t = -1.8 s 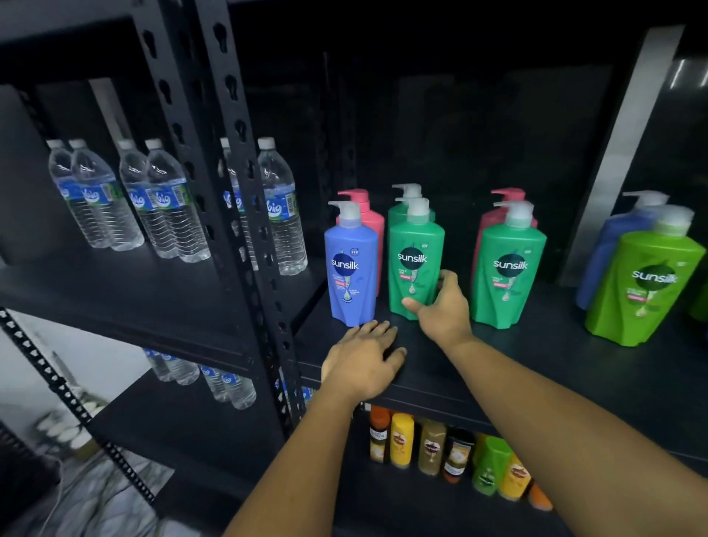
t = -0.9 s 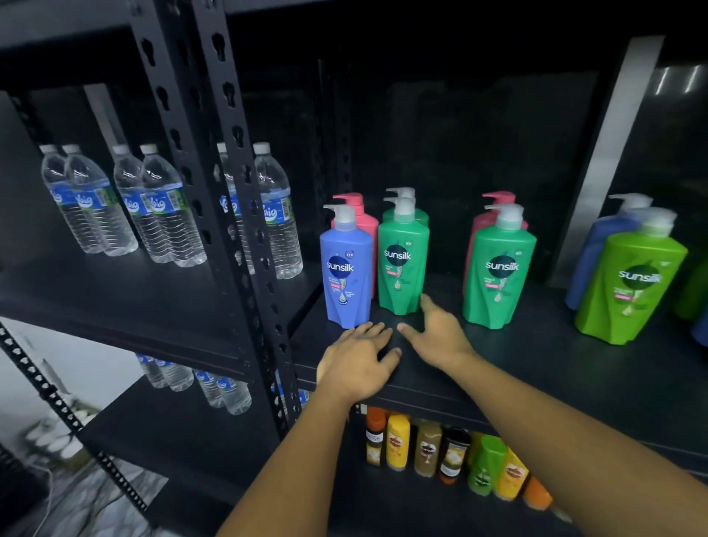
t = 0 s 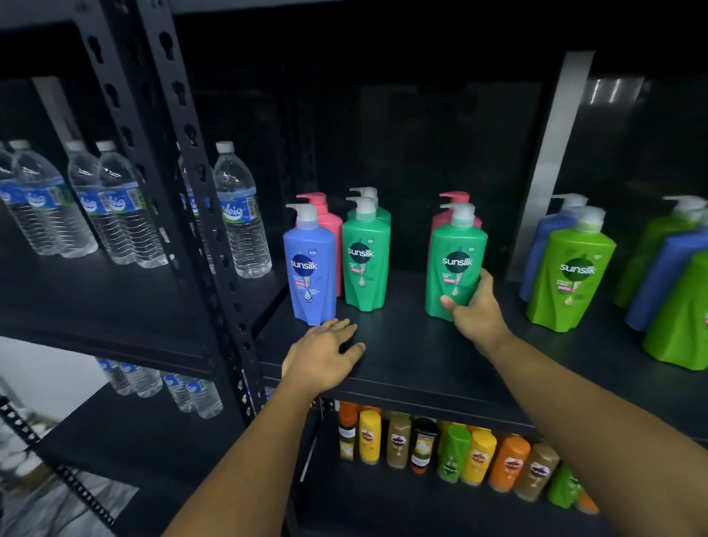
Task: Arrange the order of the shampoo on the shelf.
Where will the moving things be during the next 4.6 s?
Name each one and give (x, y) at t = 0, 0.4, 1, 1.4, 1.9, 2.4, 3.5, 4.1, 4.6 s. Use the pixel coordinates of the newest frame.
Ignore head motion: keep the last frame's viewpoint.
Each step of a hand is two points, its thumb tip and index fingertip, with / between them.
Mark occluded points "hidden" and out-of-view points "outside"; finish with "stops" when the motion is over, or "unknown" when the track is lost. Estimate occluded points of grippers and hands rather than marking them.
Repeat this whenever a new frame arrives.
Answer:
teal green Sunsilk pump bottle: (455, 267) (400, 282) (367, 277) (363, 275) stops
blue Sunsilk pump bottle: (311, 270) (311, 270) (311, 270) (311, 270) (311, 270) (311, 270) (410, 313) (617, 337) (635, 314)
left hand: (361, 341)/(354, 319) (361, 341)/(352, 319) (349, 331)/(337, 307) (346, 330)/(334, 306) (327, 317)/(315, 308) (322, 308)/(295, 275) (397, 366)/(389, 336) (555, 393)/(524, 355) (552, 392)/(523, 354)
right hand: (442, 301)/(470, 272) (389, 320)/(415, 285) (360, 322)/(385, 296) (360, 325)/(381, 304) (359, 345)/(387, 314) (356, 341)/(386, 311) (392, 342)/(417, 318) (600, 364)/(628, 343) (629, 346)/(646, 347)

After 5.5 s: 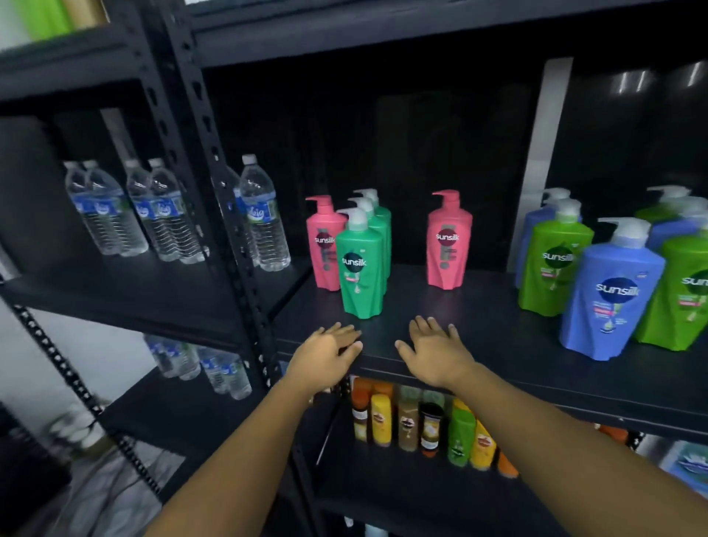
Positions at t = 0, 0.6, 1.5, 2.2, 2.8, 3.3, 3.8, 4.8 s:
pink Sunsilk pump bottle: (325, 247) (321, 242) (305, 262) (379, 300) (452, 273) (446, 258) stops
left hand: (357, 341)/(357, 326) (338, 285)/(324, 268) (329, 303)/(291, 271) (390, 340)/(377, 300) (450, 314)/(436, 282) (446, 299)/(434, 271) (445, 296)/(426, 266) (494, 354)/(489, 332)
right hand: (400, 340)/(413, 319) (399, 338)/(411, 317) (398, 339)/(410, 317) (419, 348)/(424, 328) (495, 349)/(498, 325) (495, 347)/(498, 323) (495, 347)/(497, 323) (514, 359)/(510, 340)

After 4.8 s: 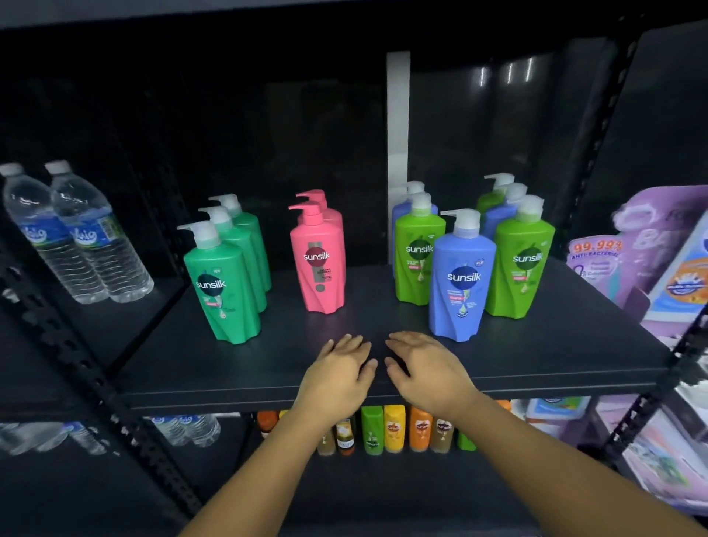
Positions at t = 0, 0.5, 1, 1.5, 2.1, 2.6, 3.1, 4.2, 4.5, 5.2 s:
blue Sunsilk pump bottle: (461, 280) (461, 280) (461, 280) (461, 280) (461, 280) (433, 259) (423, 253) (428, 247) stops
lime green Sunsilk pump bottle: (417, 254) (417, 254) (415, 253) (383, 275) (380, 277) (378, 274) (378, 275) (412, 285) (448, 288) (468, 273)
left hand: (370, 357)/(367, 333) (405, 304)/(385, 283) (423, 280)/(405, 263) (388, 307)/(371, 282) (395, 319)/(360, 274) (388, 316)/(362, 273) (388, 316)/(362, 273) (404, 332)/(395, 300) (445, 335)/(433, 297) (474, 315)/(445, 270)
right hand: (387, 359)/(386, 338) (413, 366)/(406, 337) (414, 364)/(406, 335) (413, 364)/(404, 336) (445, 321)/(496, 290) (429, 299)/(446, 270) (420, 291)/(437, 264) (462, 351)/(465, 326) (496, 320)/(502, 307) (508, 306)/(538, 270)

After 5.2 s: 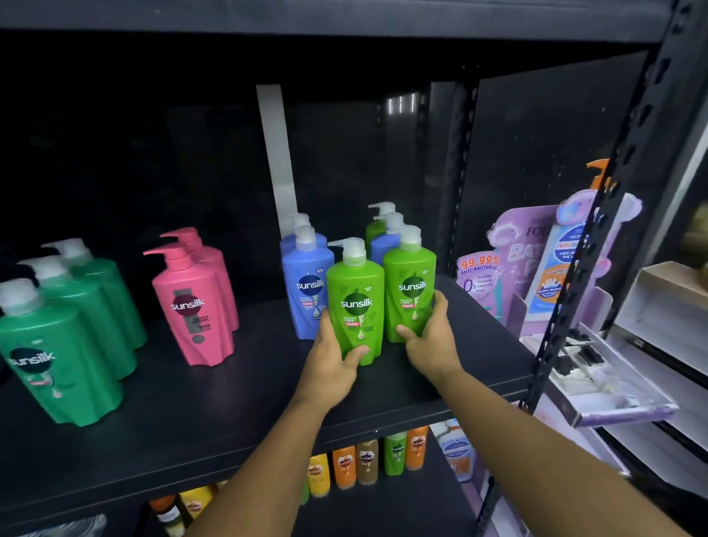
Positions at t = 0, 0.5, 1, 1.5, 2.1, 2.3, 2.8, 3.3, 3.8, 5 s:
lime green Sunsilk pump bottle: (355, 307) (356, 306) (355, 305) (354, 305) (360, 305) (375, 294) (391, 264) (391, 260) (389, 254) (389, 254)
lime green Sunsilk pump bottle: (409, 289) (450, 273) (457, 272) (457, 272) (457, 272) (457, 272) (457, 272) (457, 272) (457, 272) (433, 289)
blue Sunsilk pump bottle: (381, 250) (381, 250) (395, 269) (400, 280) (426, 309) (425, 309) (426, 307) (426, 308) (416, 308) (374, 302)
left hand: (366, 348)/(334, 304) (364, 346)/(335, 304) (364, 345)/(337, 305) (364, 345)/(336, 304) (360, 350)/(344, 309) (379, 338)/(361, 312) (395, 306)/(380, 294) (399, 302)/(383, 289) (419, 354)/(396, 314) (381, 341)/(352, 302)
right hand: (400, 332)/(423, 295) (436, 312)/(469, 285) (376, 308)/(411, 278) (387, 319)/(416, 282) (412, 352)/(435, 321) (416, 354)/(437, 318) (424, 355)/(435, 314) (423, 354)/(433, 313) (421, 355)/(427, 310) (426, 321)/(445, 284)

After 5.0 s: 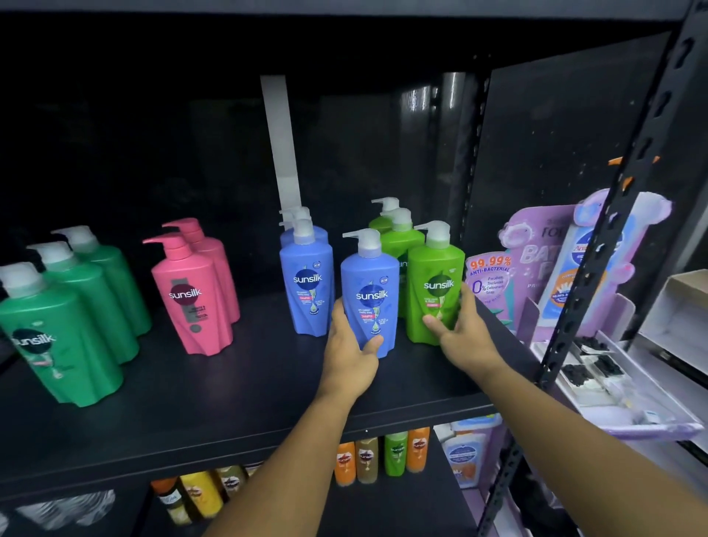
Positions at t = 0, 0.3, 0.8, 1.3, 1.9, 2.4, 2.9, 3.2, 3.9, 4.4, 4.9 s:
lime green Sunsilk pump bottle: (434, 288) (416, 289) stops
blue Sunsilk pump bottle: (370, 299) (362, 297) (363, 296) (362, 297) (316, 313) (310, 304) stops
left hand: (376, 339)/(349, 298) (370, 338)/(340, 298) (376, 335)/(342, 295) (377, 337)/(342, 297) (325, 356)/(301, 313) (320, 347)/(295, 309) (318, 352)/(293, 310) (315, 352)/(291, 310) (315, 353)/(291, 313) (317, 350)/(291, 319) (267, 400)/(255, 373)
right hand: (425, 320)/(446, 284) (409, 322)/(427, 284) (407, 320)/(425, 286) (399, 340)/(434, 311) (397, 334)/(436, 306) (409, 331)/(436, 306) (412, 330)/(435, 304) (412, 328)/(439, 309) (409, 335)/(427, 318) (384, 349)/(390, 337) (331, 400)/(323, 370)

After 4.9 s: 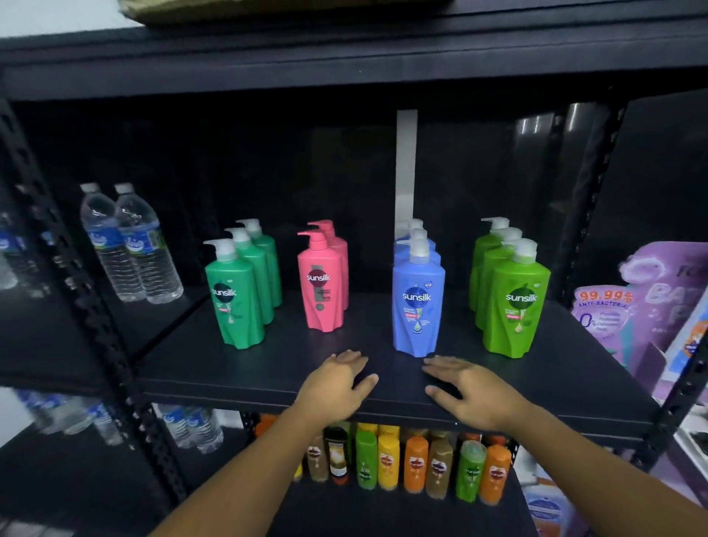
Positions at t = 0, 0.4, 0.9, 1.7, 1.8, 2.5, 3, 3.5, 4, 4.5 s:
left hand: (373, 374)/(363, 351) (309, 375)/(303, 353) (268, 369)/(269, 348) (268, 369)/(268, 345) (266, 367)/(261, 347) (252, 336)/(222, 308) (253, 333)/(214, 312) (255, 371)/(250, 350) (293, 413)/(296, 385) (335, 522)/(337, 486)
right hand: (429, 386)/(422, 361) (350, 383)/(350, 357) (306, 336)/(325, 313) (306, 323)/(333, 308) (302, 334)/(330, 317) (295, 366)/(316, 344) (297, 366)/(316, 344) (302, 373)/(307, 354) (333, 414)/(337, 381) (361, 532)/(367, 501)

